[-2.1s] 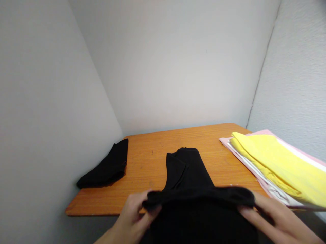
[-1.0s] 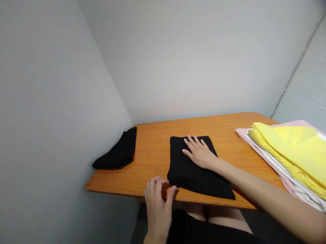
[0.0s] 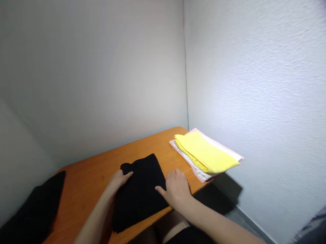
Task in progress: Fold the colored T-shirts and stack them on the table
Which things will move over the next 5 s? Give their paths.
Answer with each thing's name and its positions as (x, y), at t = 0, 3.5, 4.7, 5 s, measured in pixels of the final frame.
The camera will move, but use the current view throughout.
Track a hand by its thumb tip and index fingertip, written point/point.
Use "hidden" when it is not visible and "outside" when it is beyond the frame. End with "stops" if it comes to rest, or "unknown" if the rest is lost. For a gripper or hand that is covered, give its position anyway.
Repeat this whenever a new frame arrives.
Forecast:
plain black T-shirt: (140, 192) (201, 149) stops
black T-shirt with heart print: (35, 211) outside outside (131, 198)
left hand: (133, 172)/(129, 174) (80, 237)/outside outside (85, 172)/(82, 165)

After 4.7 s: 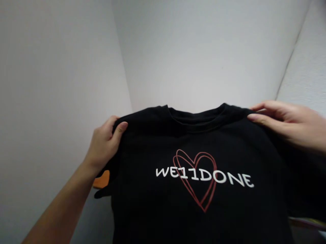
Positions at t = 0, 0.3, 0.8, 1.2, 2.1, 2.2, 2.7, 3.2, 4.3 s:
black T-shirt with heart print: (196, 182) (190, 175) (188, 175) (189, 175) (193, 178) (193, 178) (175, 170) (170, 176) (170, 174)
left hand: (128, 124)/(126, 127) (161, 141)/(159, 136) (173, 152)/(171, 147) (173, 151)/(171, 146) (244, 211)/(238, 210) (243, 207)/(235, 202) (167, 177)/(166, 179) (150, 188)/(152, 189) (146, 153)/(143, 154)
right hand: (243, 119)/(240, 120) (204, 135)/(206, 133) unknown

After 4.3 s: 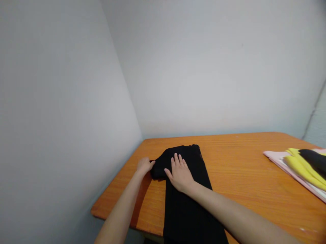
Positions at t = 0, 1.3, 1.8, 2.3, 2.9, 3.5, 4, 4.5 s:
black T-shirt with heart print: (187, 190) (193, 197) (193, 200) (211, 221) (202, 193) (200, 195) (273, 190) outside
left hand: (155, 161)/(151, 164) (186, 168)/(189, 162) outside/(183, 194) outside/(194, 232) (200, 196)/(198, 180) (183, 180)/(172, 172) (261, 166)/(235, 160) outside
right hand: (166, 169)/(172, 158) outside outside/(215, 233) outside (203, 193)/(204, 175) (212, 192)/(225, 179) outside/(325, 174) outside

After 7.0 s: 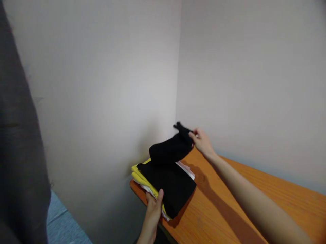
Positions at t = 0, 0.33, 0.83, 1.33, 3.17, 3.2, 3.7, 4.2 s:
plain black T-shirt: (168, 184) (168, 181) (174, 144) (161, 160) stops
black T-shirt with heart print: (172, 147) (177, 144) (193, 155) hidden hidden hidden hidden hidden
yellow T-shirt: (143, 180) (141, 178) (141, 178) (164, 164) (203, 161) (203, 161) (208, 159) (202, 159)
white T-shirt: (150, 192) (175, 153) stops
pink T-shirt: (187, 169) (187, 167) (187, 167) (187, 167) outside outside outside hidden
left hand: (160, 188)/(151, 184) (160, 189)/(152, 183) (160, 190)/(153, 185) (158, 190)/(152, 184) outside outside (253, 183)/(246, 174) (232, 177)/(226, 170)
right hand: (190, 134)/(191, 137) (184, 145)/(187, 144) (186, 128)/(186, 131) (175, 150)/(178, 153) outside outside outside outside

